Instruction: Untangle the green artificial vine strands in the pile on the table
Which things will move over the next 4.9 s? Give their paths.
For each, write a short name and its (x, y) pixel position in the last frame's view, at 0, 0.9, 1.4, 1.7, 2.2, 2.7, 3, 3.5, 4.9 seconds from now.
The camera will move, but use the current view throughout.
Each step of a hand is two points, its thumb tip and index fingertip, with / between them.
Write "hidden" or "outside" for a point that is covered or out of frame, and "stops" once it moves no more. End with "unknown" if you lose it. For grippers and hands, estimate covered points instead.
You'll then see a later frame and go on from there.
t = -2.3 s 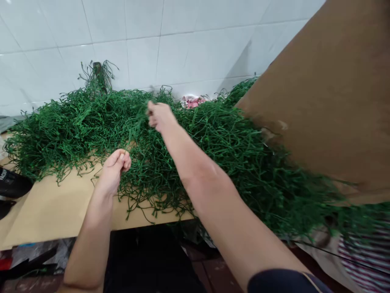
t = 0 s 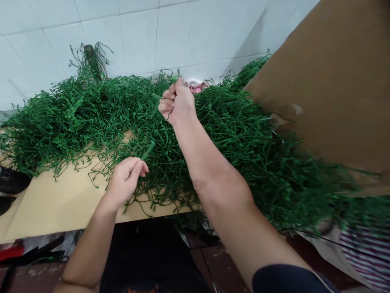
green artificial vine strand bunch: (173, 85) (149, 110) (148, 149) (152, 139) (164, 132) (155, 136) (159, 136) (164, 139) (197, 88)
left hand: (145, 166)/(148, 178) (141, 152)/(142, 147) (144, 149)/(145, 143) (140, 139)/(140, 136) (147, 140)/(145, 128) (134, 143)/(137, 142) (141, 143)/(145, 141) (148, 148)/(150, 151) (171, 210)/(151, 222)
right hand: (181, 73)/(175, 92) (157, 96)/(158, 125) (151, 151)/(150, 166) (152, 153)/(164, 126) (160, 134)/(161, 144) (182, 131)/(186, 122) (157, 140)/(159, 146) (167, 117)/(152, 136) (180, 81)/(171, 107)

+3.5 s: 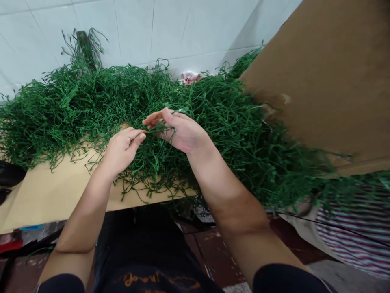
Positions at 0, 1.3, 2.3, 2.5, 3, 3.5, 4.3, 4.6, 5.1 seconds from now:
green artificial vine strand bunch: (160, 126) (193, 76) (188, 64) (194, 60) (177, 71) (170, 84) (194, 64) (172, 79) (136, 103)
left hand: (145, 136)/(147, 140) (165, 188)/(147, 202) (149, 135)/(151, 142) (156, 152)/(159, 162) (136, 127)/(137, 119) (133, 107)/(138, 108) (110, 122)/(115, 133) (91, 118)/(94, 119) (88, 116)/(92, 117)
right hand: (163, 103)/(148, 123) (177, 68)/(167, 95) (158, 67)/(155, 96) (181, 56)/(170, 88) (175, 50)/(148, 90) (136, 89)/(133, 112) (181, 57)/(166, 84) (156, 71)/(154, 100) (118, 125)/(135, 128)

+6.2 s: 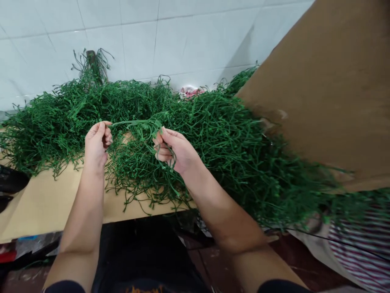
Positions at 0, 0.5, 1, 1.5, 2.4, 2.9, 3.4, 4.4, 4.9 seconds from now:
green artificial vine strand bunch: (152, 126) (156, 122) (135, 131) (129, 140) (151, 125) (132, 136) (126, 160) (148, 126) (144, 135)
left hand: (103, 121)/(107, 126) (97, 123)/(100, 123) (117, 122)/(122, 128) (105, 116)/(107, 121) (107, 121)/(109, 120) (121, 119)/(120, 121) (85, 120)/(90, 122) (137, 127)/(137, 132) (140, 138)/(141, 146)
right hand: (158, 127)/(162, 142) (154, 124)/(150, 134) (124, 144)/(130, 147) (130, 154)/(138, 161) (150, 135)/(149, 139) (126, 146)/(139, 150) (129, 157)/(145, 166) (145, 131)/(153, 130) (146, 139)/(148, 134)

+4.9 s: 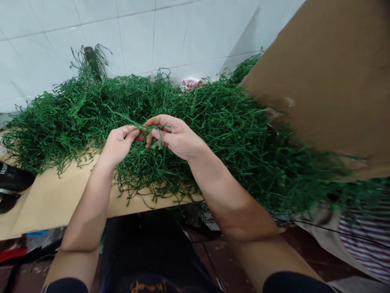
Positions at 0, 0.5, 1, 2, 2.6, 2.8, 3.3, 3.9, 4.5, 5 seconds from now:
green artificial vine strand bunch: (144, 129) (144, 133) (152, 130) (171, 125) (148, 126) (155, 121) (160, 123) (142, 132) (147, 131) (145, 133)
left hand: (140, 132)/(142, 140) (132, 130)/(133, 138) (139, 132)/(138, 141) (128, 123)/(128, 133) (139, 136)/(137, 146) (141, 136)/(138, 146) (139, 137)/(135, 150) (132, 123)/(139, 130) (127, 120)/(130, 130) (130, 118)/(131, 131)
right hand: (147, 133)/(148, 127) (143, 131)/(149, 142) (146, 135)/(148, 142) (164, 121)/(164, 133) (136, 136)/(149, 137) (142, 126)/(154, 134) (156, 126)/(158, 125) (148, 142)/(151, 145) (145, 141)/(147, 144) (134, 144)/(145, 144)

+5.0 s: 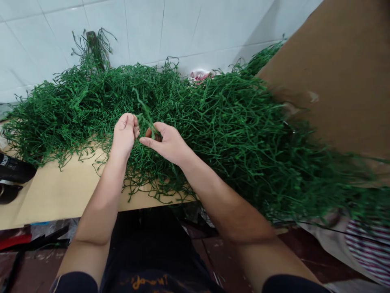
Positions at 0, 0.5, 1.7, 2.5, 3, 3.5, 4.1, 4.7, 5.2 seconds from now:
green artificial vine strand bunch: (150, 126) (156, 115) (149, 106) (154, 109) (150, 116) (152, 119) (157, 119) (156, 104) (155, 104)
left hand: (134, 110)/(134, 124) (152, 137)/(143, 151) (135, 113)/(138, 127) (146, 125)/(144, 121) (137, 125)/(135, 134) (133, 125)/(132, 120) (153, 140)/(151, 152) (148, 138)/(148, 152) (144, 131)/(148, 143)
right hand: (137, 139)/(149, 139) (151, 112)/(157, 127) (141, 107)/(154, 117) (145, 113)/(148, 113) (143, 120)/(147, 115) (147, 122)/(150, 122) (155, 120)/(156, 124) (154, 105)/(156, 111) (151, 100)/(152, 109)

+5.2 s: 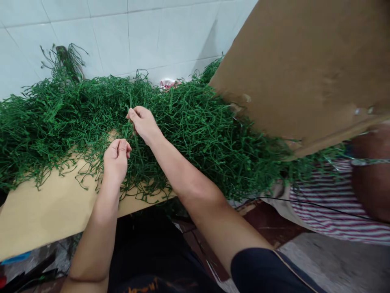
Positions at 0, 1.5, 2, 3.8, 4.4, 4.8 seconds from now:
green artificial vine strand bunch: (131, 114) (170, 92) (137, 104) (164, 70) (116, 132) (114, 144)
left hand: (124, 139)/(129, 150) (112, 170)/(111, 189) (115, 152)/(117, 154) (138, 175)/(141, 187) (113, 152)/(118, 162) (100, 149)/(106, 156)
right hand: (127, 110)/(129, 119) (155, 85)/(158, 101) (136, 95)/(139, 111) (139, 70)/(136, 91) (116, 144)/(125, 145) (124, 143)/(127, 154)

